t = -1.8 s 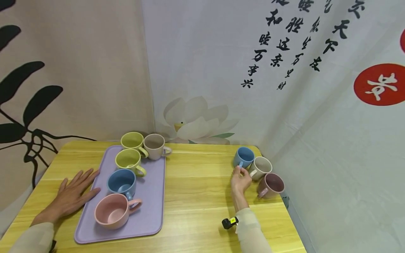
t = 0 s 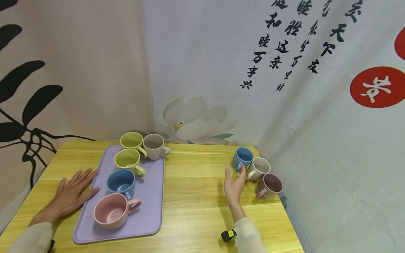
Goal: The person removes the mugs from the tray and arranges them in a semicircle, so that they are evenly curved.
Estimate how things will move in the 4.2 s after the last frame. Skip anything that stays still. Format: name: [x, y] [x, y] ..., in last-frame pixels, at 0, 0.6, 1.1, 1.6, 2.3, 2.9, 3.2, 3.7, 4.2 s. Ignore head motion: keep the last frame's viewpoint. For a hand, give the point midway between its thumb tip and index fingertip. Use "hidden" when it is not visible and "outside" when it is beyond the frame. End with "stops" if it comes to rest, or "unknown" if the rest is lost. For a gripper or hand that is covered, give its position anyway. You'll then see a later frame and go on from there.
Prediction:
right hand: [231, 166] [213, 164] [184, 168] [155, 185] [134, 205] [132, 211] [130, 210] [131, 213] [132, 214]

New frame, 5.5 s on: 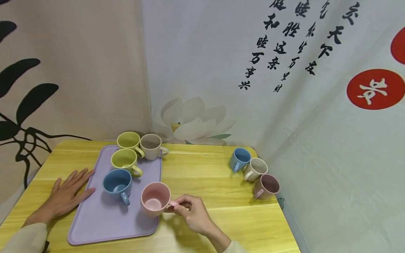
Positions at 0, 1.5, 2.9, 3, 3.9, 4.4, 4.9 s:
pink mug: [156, 199] [211, 155] [222, 151] stops
right hand: [169, 207] [211, 167] [220, 157] [220, 157] [223, 159] stops

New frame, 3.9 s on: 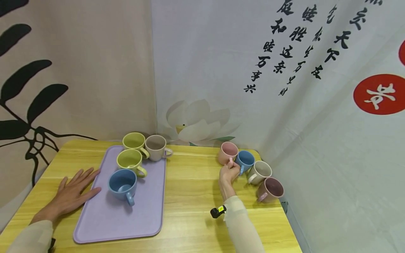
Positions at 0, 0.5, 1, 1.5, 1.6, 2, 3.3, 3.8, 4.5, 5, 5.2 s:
blue mug: [123, 184] [123, 184] [123, 184] [123, 184] [123, 184] [123, 184] [123, 184] [123, 184] [123, 185] [120, 191] [119, 195]
right hand: [227, 161] [227, 162] [225, 162] [222, 162] [218, 162] [195, 167] [129, 200] [124, 200] [126, 199] [128, 202] [128, 205]

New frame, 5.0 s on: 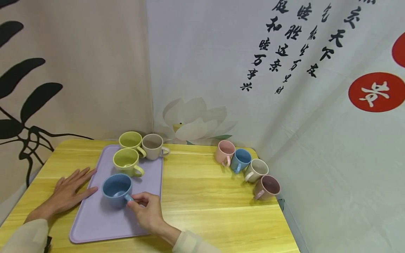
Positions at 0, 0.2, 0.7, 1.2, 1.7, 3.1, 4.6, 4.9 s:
blue mug: [117, 190] [116, 194] [125, 195] [143, 193] [165, 186] [188, 163] [205, 151] [207, 149]
right hand: [125, 201] [125, 204] [134, 206] [151, 204] [171, 198] [191, 174] [205, 159] [206, 157]

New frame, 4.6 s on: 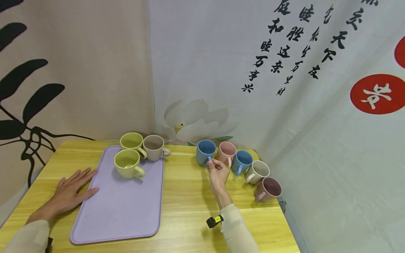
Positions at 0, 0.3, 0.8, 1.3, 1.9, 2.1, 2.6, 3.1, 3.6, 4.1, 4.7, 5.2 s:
right hand: [206, 160] [208, 158] [208, 158] [209, 160] [209, 160] [210, 160] [209, 161] [209, 162] [199, 164] [179, 165] [160, 166] [144, 170]

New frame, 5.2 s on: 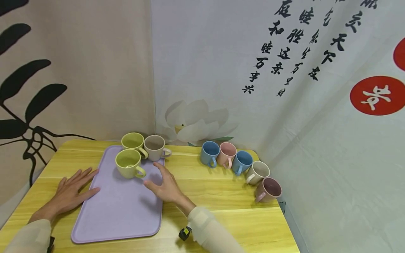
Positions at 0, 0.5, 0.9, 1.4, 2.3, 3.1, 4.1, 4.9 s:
yellow-green mug: [128, 164] [128, 164] [129, 164] [133, 168] [136, 174] [146, 171] [170, 162] [189, 161]
right hand: [145, 170] [138, 172] [135, 172] [138, 176] [143, 183] [152, 181] [174, 173] [193, 169]

